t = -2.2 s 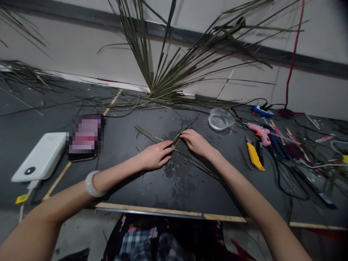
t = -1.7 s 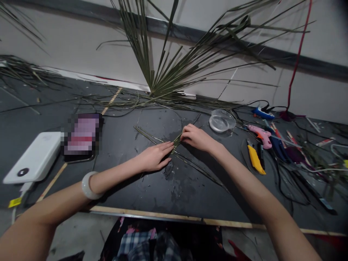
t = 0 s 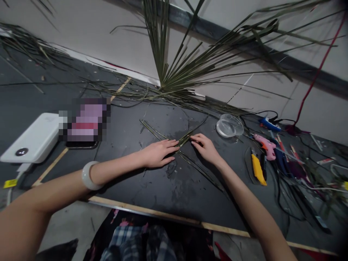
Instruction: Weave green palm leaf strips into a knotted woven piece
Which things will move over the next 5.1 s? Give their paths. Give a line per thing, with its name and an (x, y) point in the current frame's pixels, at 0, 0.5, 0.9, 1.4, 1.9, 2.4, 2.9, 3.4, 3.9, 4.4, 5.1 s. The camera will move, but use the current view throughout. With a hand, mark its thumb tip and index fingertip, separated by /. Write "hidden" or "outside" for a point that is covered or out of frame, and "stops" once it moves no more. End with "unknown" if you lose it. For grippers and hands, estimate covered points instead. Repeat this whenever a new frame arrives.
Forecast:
right hand: (193, 142)/(187, 139) (189, 143)/(184, 144) (186, 144)/(181, 144) (181, 144)/(177, 144) (178, 143)/(180, 144) (181, 146)/(179, 145) (180, 146)/(179, 146) (179, 145)/(179, 144) (185, 150)/(176, 147) (188, 150)/(177, 146) (189, 156)/(175, 144)

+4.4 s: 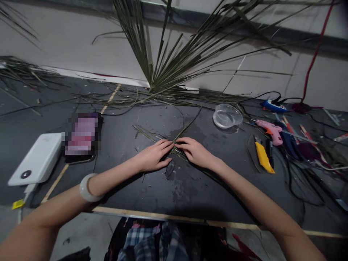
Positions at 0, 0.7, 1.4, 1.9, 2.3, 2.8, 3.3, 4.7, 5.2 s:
left hand: (171, 159)/(175, 146) (170, 160)/(174, 144) (174, 136)/(176, 137) (179, 137)/(179, 138) (181, 135)/(181, 137) (179, 133)/(182, 132) (171, 138)/(169, 138) (181, 136)/(181, 129) (168, 144)/(173, 142)

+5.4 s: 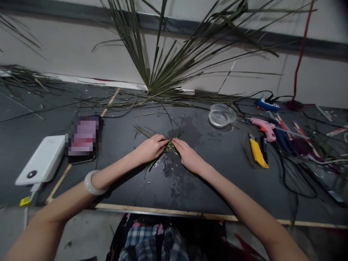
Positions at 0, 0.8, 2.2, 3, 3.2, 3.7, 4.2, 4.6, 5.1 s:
right hand: (182, 152)/(170, 142) (181, 146)/(172, 138) (181, 143)/(181, 133) (180, 144)/(177, 134) (181, 143)/(178, 133) (179, 140)/(177, 138) (179, 139)/(175, 141) (173, 140)/(167, 133) (171, 142)/(171, 143)

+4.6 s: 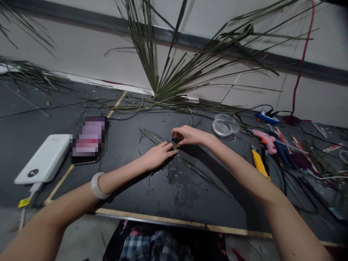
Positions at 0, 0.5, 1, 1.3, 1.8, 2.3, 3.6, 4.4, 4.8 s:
left hand: (169, 155)/(178, 151) (169, 154)/(177, 151) (168, 154)/(178, 152) (168, 154)/(177, 152) (169, 153)/(177, 152) (170, 153)/(177, 148) (169, 152)/(175, 146) (164, 145)/(165, 144) (163, 146)/(168, 146)
right hand: (179, 146)/(173, 139) (176, 147)/(176, 148) (176, 146)/(177, 148) (179, 145)/(177, 145) (183, 153)/(176, 149) (185, 153)/(175, 150) (180, 154)/(171, 148) stops

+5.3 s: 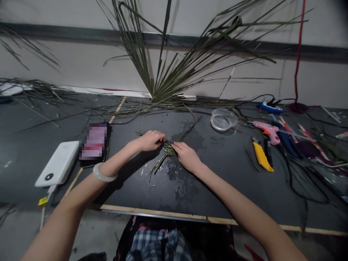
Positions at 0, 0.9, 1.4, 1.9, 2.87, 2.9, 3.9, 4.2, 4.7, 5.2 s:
left hand: (159, 143)/(164, 143) (174, 140)/(175, 144) (172, 139)/(177, 135) (170, 151)/(172, 148) (169, 152)/(171, 147) stops
right hand: (179, 151)/(170, 146) (178, 152)/(170, 148) (180, 152)/(169, 146) (179, 151)/(171, 146) (179, 149)/(172, 145) (178, 148)/(172, 145) (176, 144)/(176, 146) (175, 145)/(175, 146) (174, 144)/(171, 142) (179, 150)/(171, 145)

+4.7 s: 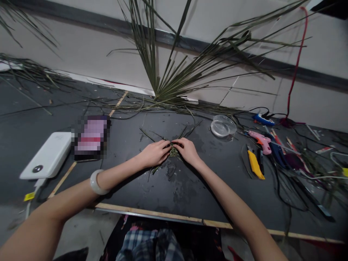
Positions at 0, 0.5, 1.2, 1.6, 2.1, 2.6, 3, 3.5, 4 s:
right hand: (174, 145)/(171, 143) (180, 151)/(171, 145) (181, 153)/(173, 142) (180, 153)/(174, 143) (180, 153)/(173, 143) (181, 153)/(174, 144) (180, 153)/(173, 143) (183, 145)/(180, 144) (179, 141)/(178, 143)

